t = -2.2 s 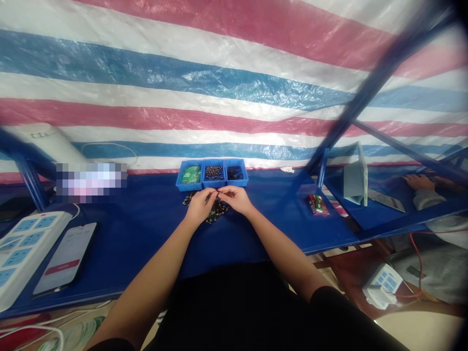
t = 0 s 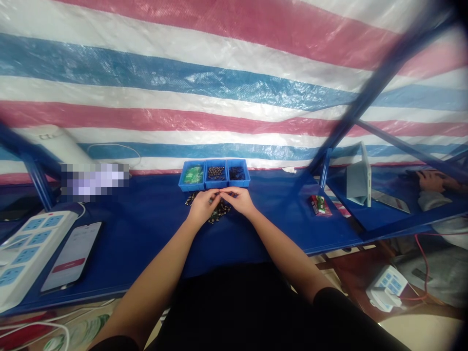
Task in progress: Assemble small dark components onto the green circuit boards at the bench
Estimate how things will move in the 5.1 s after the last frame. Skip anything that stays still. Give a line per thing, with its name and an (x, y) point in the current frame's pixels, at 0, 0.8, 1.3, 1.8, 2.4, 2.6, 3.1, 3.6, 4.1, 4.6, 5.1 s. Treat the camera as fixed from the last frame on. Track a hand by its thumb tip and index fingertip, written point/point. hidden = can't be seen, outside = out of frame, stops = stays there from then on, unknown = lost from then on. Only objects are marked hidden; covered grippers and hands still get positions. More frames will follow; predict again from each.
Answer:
right hand: (223, 195)/(220, 191) (223, 195)/(220, 195) (225, 193)/(224, 193) (234, 198)/(232, 197) (240, 199)/(233, 194) (238, 196)/(231, 191) (232, 191)/(226, 190) (228, 185)/(223, 182) (221, 202)/(219, 201) (223, 200)/(223, 201) (223, 193)/(221, 195)

